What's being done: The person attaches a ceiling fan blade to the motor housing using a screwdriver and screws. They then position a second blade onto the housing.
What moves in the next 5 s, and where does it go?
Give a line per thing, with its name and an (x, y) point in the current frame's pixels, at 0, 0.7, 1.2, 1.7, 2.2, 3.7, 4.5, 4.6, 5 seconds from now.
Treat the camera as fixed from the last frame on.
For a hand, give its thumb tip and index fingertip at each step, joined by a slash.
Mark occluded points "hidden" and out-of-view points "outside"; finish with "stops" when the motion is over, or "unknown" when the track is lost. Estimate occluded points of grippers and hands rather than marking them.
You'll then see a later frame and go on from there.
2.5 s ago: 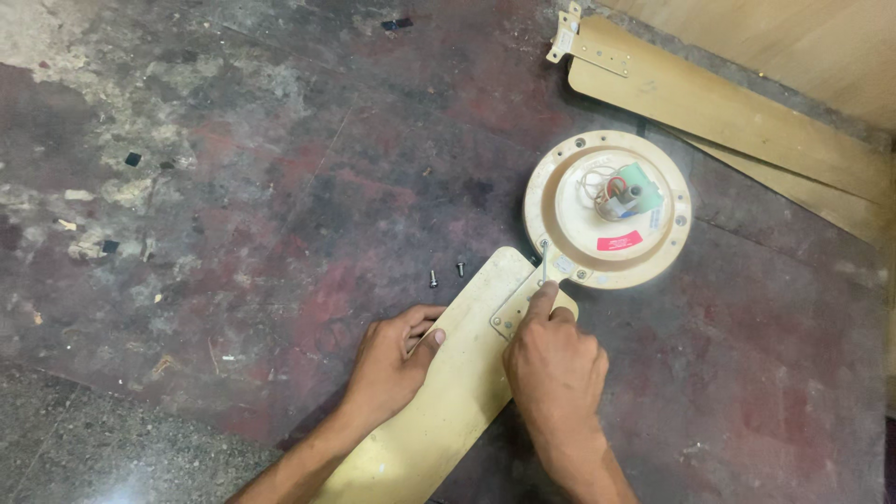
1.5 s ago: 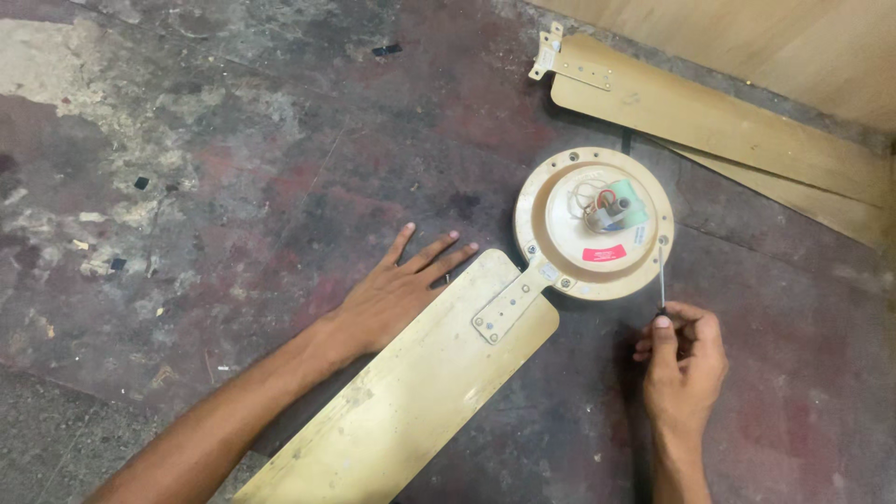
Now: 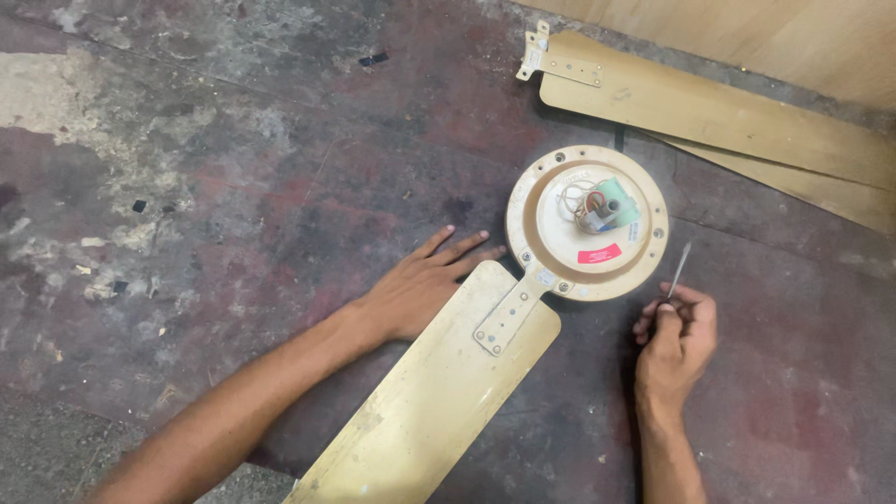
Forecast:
round cream fan motor housing: (587, 223) (587, 223) (587, 223) (570, 232) (573, 241) (523, 215) stops
cream fan blade: (420, 396) (420, 396) (420, 396) (406, 394) (235, 348) (236, 379) (239, 364) stops
cream fan blade: (711, 115) (711, 115) (711, 115) (711, 115) (711, 115) (711, 115) (701, 130) (700, 128) (701, 143)
black-handled screwdriver: (669, 297) (658, 262) (639, 270) (638, 271) hidden (642, 264) (646, 281) stops
left hand: (479, 319)/(503, 273) (435, 291)/(440, 242) (494, 224)/(487, 178) (497, 380)/(510, 269) (440, 340)/(480, 246) (414, 341)/(430, 242) stops
right hand: (668, 300)/(666, 287) (660, 267)/(673, 262) (634, 275)/(649, 265) (634, 278)/(647, 266) (636, 279)/(649, 266) (639, 277)/(644, 260) (614, 164)/(639, 70) stops

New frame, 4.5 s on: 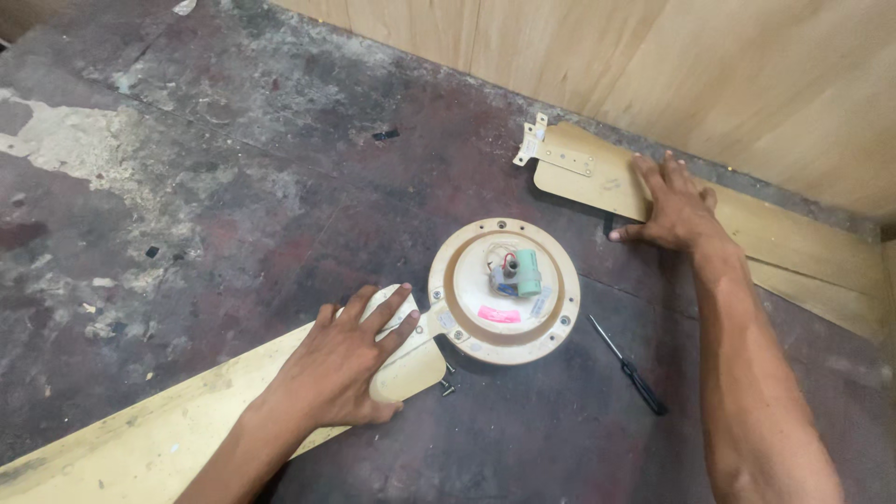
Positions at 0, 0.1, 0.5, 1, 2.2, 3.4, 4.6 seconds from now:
round cream fan motor housing: (504, 291) (504, 291) (504, 291) (504, 291) (511, 275) (512, 266) (513, 244)
cream fan blade: (210, 417) (210, 417) (210, 417) (210, 417) (207, 440) (196, 452) (174, 405)
cream fan blade: (693, 217) (692, 216) (692, 230) (726, 278) (753, 383) (738, 371) (729, 357)
left hand: (383, 410)/(412, 310) (383, 408)/(413, 310) (385, 404)/(416, 307) (381, 403)/(417, 306) (426, 398)/(448, 285) (456, 347)/(448, 248) (449, 304)/(456, 225)
right hand: (609, 242)/(635, 155) (609, 244)/(632, 156) (613, 246)/(634, 160) (681, 344)/(737, 216) (712, 444)/(732, 327) (674, 412)/(720, 309) (679, 398)/(736, 310)

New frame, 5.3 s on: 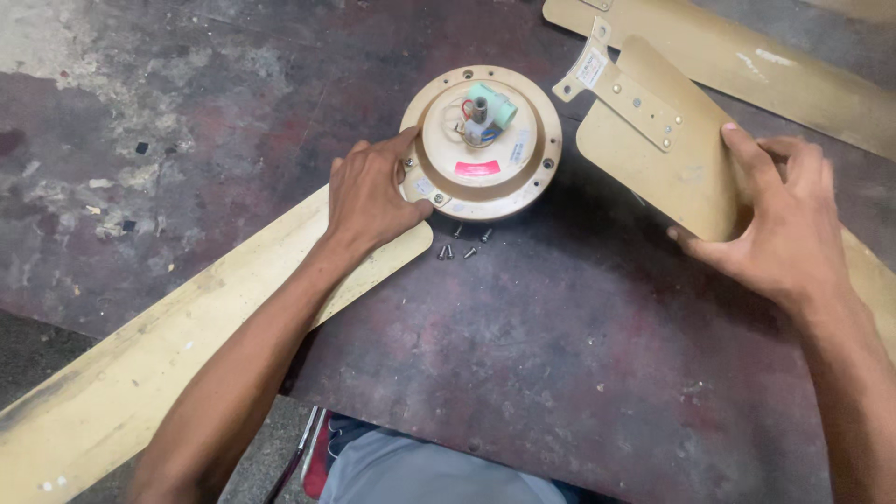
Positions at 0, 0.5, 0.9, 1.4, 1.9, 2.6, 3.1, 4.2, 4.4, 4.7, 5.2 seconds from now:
cream fan blade: (182, 329) (177, 298) (187, 305) (195, 309) (203, 302) (205, 310) (207, 310) (213, 301) stops
cream fan blade: (735, 189) (727, 235) (734, 249) (733, 242) (733, 235) (735, 229) (734, 230) (730, 231) stops
small metal screw: (487, 235) (487, 235) (487, 235) (487, 235) (487, 235) (487, 235) (487, 235) (487, 235) (487, 235) (495, 238) (509, 243)
left hand: (421, 205)/(416, 129) (421, 204)/(420, 122) (423, 208)/(413, 125) (423, 209)/(412, 124) (423, 209)/(411, 125) (426, 210)/(411, 125) (425, 207)/(409, 118) (417, 189)/(411, 150) (466, 238)/(458, 218) (476, 251)/(471, 233) (474, 258)/(466, 250)
right hand: (682, 243)/(733, 133) (681, 280)/(683, 189) (693, 297)/(691, 210) (688, 292)/(685, 204) (693, 289)/(686, 200) (695, 285)/(685, 191) (696, 286)/(686, 193) stops

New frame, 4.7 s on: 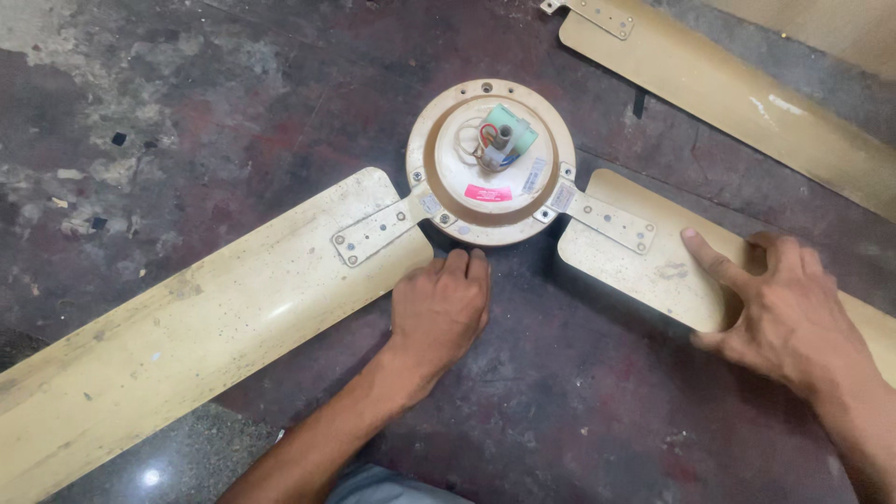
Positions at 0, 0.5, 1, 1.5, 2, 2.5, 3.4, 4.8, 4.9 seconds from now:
cream fan blade: (731, 283) (730, 286) (731, 292) (729, 305) (724, 314) (722, 318) (733, 325) (766, 256) (758, 263)
small metal screw: (485, 263) (503, 271) (524, 282) (547, 95) hidden hidden hidden hidden hidden
left hand: (474, 277)/(470, 258) (471, 282)/(464, 273) (515, 293)/(511, 276) (543, 112)/(530, 93) (451, 331)/(439, 326) (421, 326)/(404, 328) (423, 332)/(409, 331) stops
right hand: (697, 338)/(694, 242) (694, 339)/(690, 241) (685, 343)/(683, 245) (665, 339)/(666, 247) (659, 342)/(667, 251) (656, 343)/(667, 251) (613, 342)/(596, 330) (728, 222)/(716, 212) (715, 219)/(706, 213)

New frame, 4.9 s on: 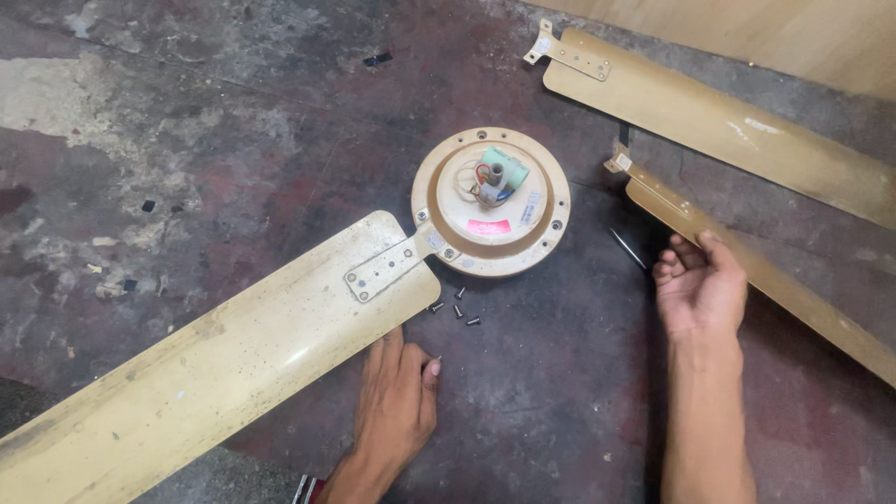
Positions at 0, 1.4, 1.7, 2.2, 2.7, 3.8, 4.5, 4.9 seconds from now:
cream fan blade: (756, 273) (723, 286) stops
black-handled screwdriver: (638, 259) (559, 304) (565, 295) (515, 302) (471, 287) (473, 288) (472, 295) (477, 296)
right hand: (710, 233)/(700, 228) (560, 316)/(568, 292) (613, 324)/(613, 300) (546, 324)/(548, 313) (486, 302)/(489, 295) (488, 312)/(499, 310) (489, 317)/(497, 315) (498, 318)/(508, 314)

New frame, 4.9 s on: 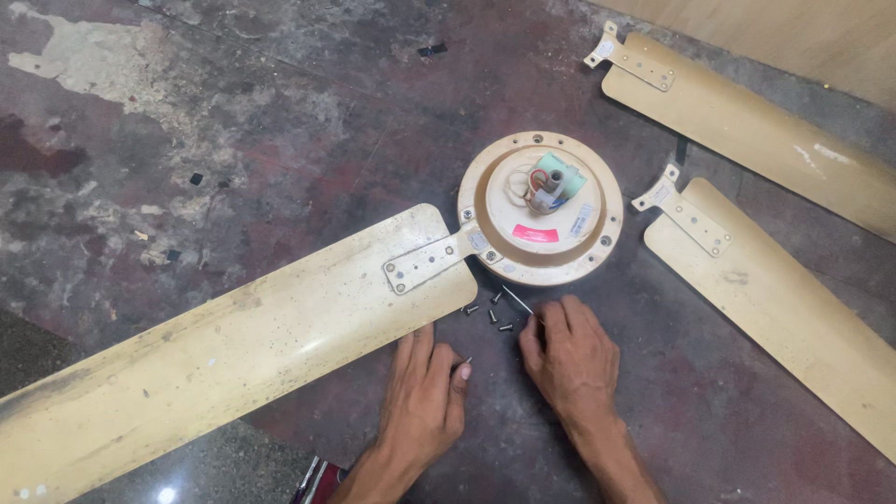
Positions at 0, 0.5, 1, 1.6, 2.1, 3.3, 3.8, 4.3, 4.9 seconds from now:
black-handled screwdriver: (514, 297) (498, 332) (528, 350) (482, 307) hidden (462, 295) (462, 295) hidden hidden
small metal screw: (468, 360) (473, 364) (476, 371) (446, 372) (446, 377) (450, 368) (462, 369) (465, 351) (461, 354)
left hand: (466, 368)/(455, 366) (472, 368)/(458, 369) (471, 371)/(461, 372) (432, 376)/(443, 372) (432, 382)/(443, 382) (441, 370)/(441, 373) (455, 374)/(446, 375) (461, 357)/(451, 350) (460, 360)/(447, 358)
right hand: (531, 321)/(542, 318) (552, 309)/(547, 313) (504, 395)/(489, 361) (480, 370)/(462, 339) (455, 321)/(451, 296) (491, 332)/(494, 309) (508, 187)/(534, 139) (534, 188)/(543, 167) (521, 191)/(544, 154)

